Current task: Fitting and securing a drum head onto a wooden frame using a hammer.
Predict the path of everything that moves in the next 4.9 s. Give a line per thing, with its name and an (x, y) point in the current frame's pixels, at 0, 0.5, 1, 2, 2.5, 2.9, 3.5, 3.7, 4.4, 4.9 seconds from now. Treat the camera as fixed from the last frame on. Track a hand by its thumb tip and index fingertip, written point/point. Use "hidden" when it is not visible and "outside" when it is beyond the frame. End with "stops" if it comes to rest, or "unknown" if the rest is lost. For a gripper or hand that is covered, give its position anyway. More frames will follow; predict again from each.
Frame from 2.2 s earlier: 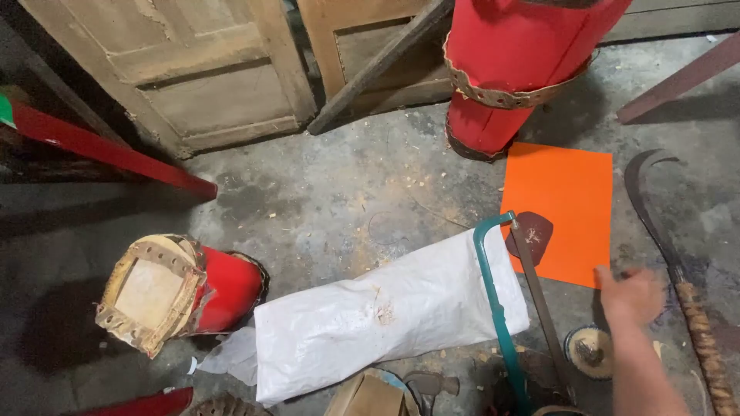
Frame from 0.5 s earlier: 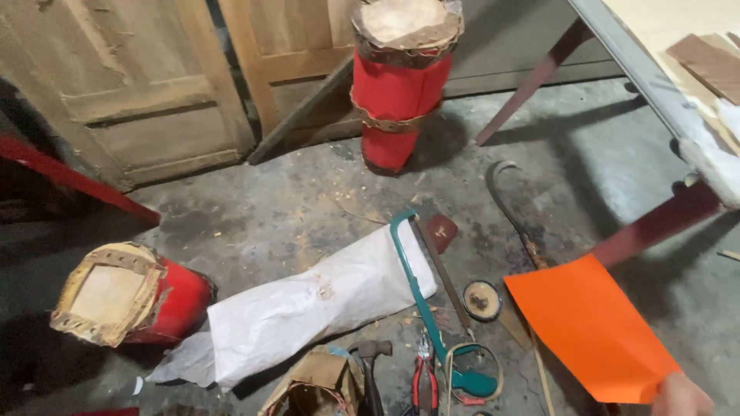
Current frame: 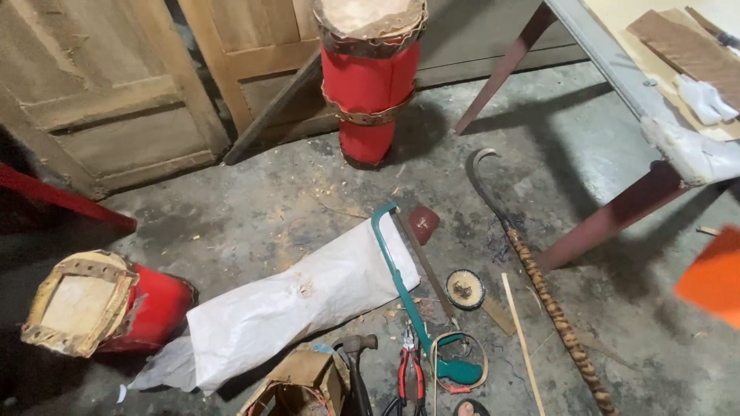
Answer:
round tan drum head: hidden outside outside outside outside (283, 355) (337, 367) (328, 367) (320, 371) (320, 367)
claw hammer: (355, 369) (355, 369) (355, 369) (397, 333) (378, 349) (378, 349) hidden hidden hidden hidden

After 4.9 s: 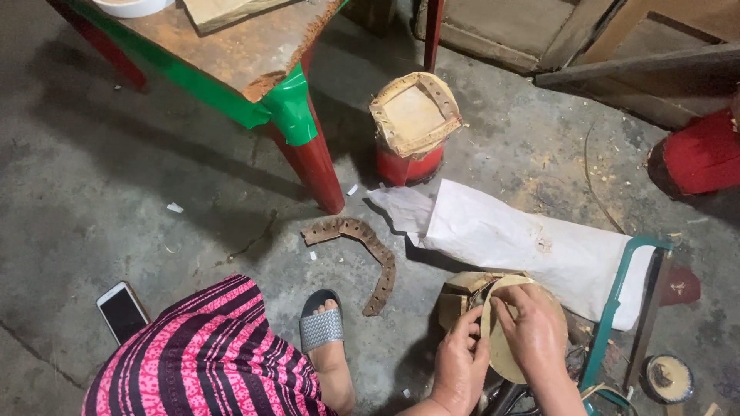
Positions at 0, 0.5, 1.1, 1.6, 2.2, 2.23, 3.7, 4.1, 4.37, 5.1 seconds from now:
left hand: (481, 347)/(482, 312) (479, 340)/(479, 307) (471, 337)/(471, 305) (470, 304)/(474, 291) (468, 302)/(469, 292) (469, 302)/(468, 290) (466, 300)/(466, 295) stops
right hand: (495, 304)/(498, 302) (492, 301)/(495, 300) (485, 299)/(489, 297) (482, 300)/(482, 292) (478, 293)/(480, 288) stops

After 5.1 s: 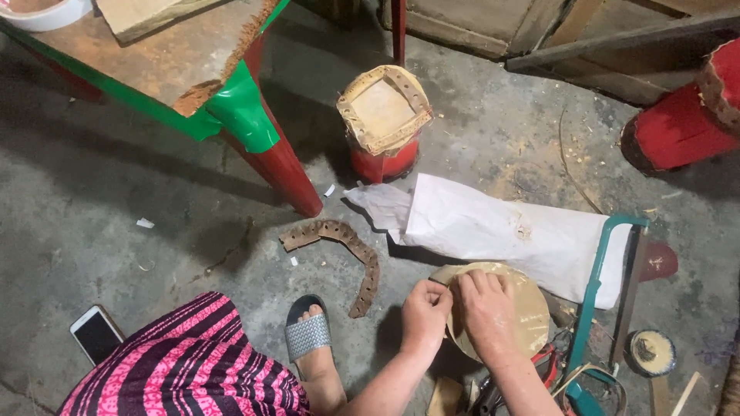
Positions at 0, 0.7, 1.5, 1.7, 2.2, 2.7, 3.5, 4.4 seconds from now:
right hand: (457, 295)/(459, 282) (455, 293)/(458, 285) (461, 298)/(464, 294) (462, 298)/(464, 293) (466, 302)/(474, 293) (468, 304)/(474, 293) (460, 306)/(456, 286) (500, 297)/(503, 283)

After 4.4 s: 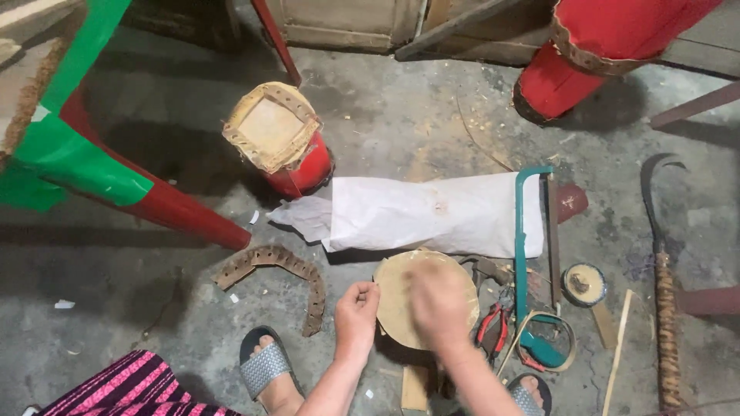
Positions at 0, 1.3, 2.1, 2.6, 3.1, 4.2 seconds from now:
claw hammer: (479, 285) (503, 293) (425, 310) (414, 311) (425, 304) (421, 303)
right hand: (419, 282)/(419, 268) (486, 343)/(493, 331) (431, 355)/(445, 324) (427, 354)/(439, 321) stops

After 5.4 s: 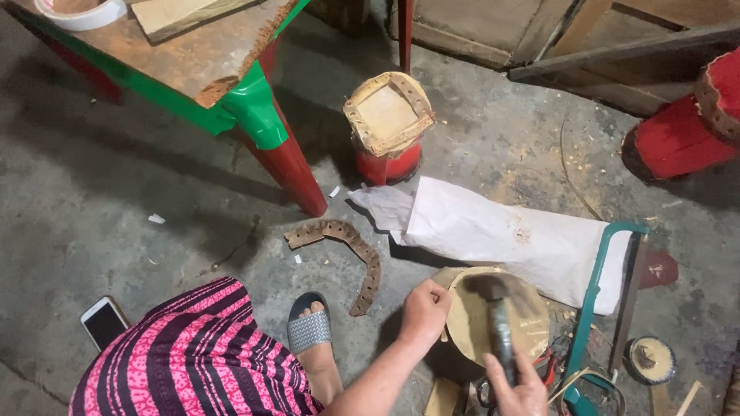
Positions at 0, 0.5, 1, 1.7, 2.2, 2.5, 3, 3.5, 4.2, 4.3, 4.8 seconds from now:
round tan drum head: (497, 318) (494, 317) (498, 318) (495, 317) (496, 317) (497, 317) (477, 308) (471, 308) (482, 323) (481, 325) (493, 329)
claw hammer: (499, 319) (487, 320) (490, 324) (581, 358) (558, 337) (614, 333) stops
left hand: (444, 299)/(445, 301) (442, 298)/(443, 301) (443, 300)/(439, 292) (461, 315)/(444, 273) (458, 313)/(451, 271) (459, 310)/(452, 272) (440, 306)/(428, 276) (439, 304)/(427, 276) (446, 341)/(423, 318) (443, 347)/(422, 326) (457, 309)/(448, 292)
right hand: (485, 364)/(501, 346) (480, 365)/(495, 345) (477, 366)/(495, 344) (527, 374)/(554, 364) (499, 369)/(526, 348) (561, 348)/(542, 336) (504, 332)/(536, 306) (499, 342)/(525, 314) (524, 320)/(533, 303) (524, 318)/(529, 301) (544, 327)/(539, 314)

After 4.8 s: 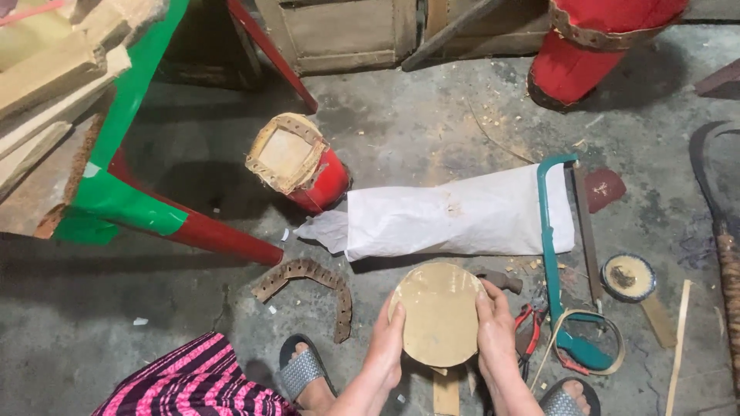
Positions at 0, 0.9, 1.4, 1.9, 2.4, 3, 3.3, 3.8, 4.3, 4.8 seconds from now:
round tan drum head: (439, 314) (408, 285) (415, 289) (423, 298) (428, 301) (431, 331) (435, 341) (425, 329) (417, 323) (410, 313)
wooden slat drum frame: hidden (425, 316) (421, 321) hidden hidden (406, 287) (406, 287) (406, 287) hidden hidden
left hand: (400, 309)/(396, 294) (379, 295)/(360, 270) (376, 286)/(373, 265) (383, 292)/(382, 264) (396, 285)/(393, 249) (419, 312)/(407, 289) (422, 319)/(407, 303) (418, 311)/(403, 280) (425, 315)/(426, 284) (434, 314)/(425, 277)
right hand: (479, 295)/(477, 283) (465, 298)/(456, 281) (464, 304)/(461, 293) (462, 323)/(467, 333) (460, 331)/(471, 343) (462, 351)/(468, 311) (464, 356)/(468, 323) (454, 307)/(454, 288) (447, 297)/(445, 285) (438, 286)/(441, 274)

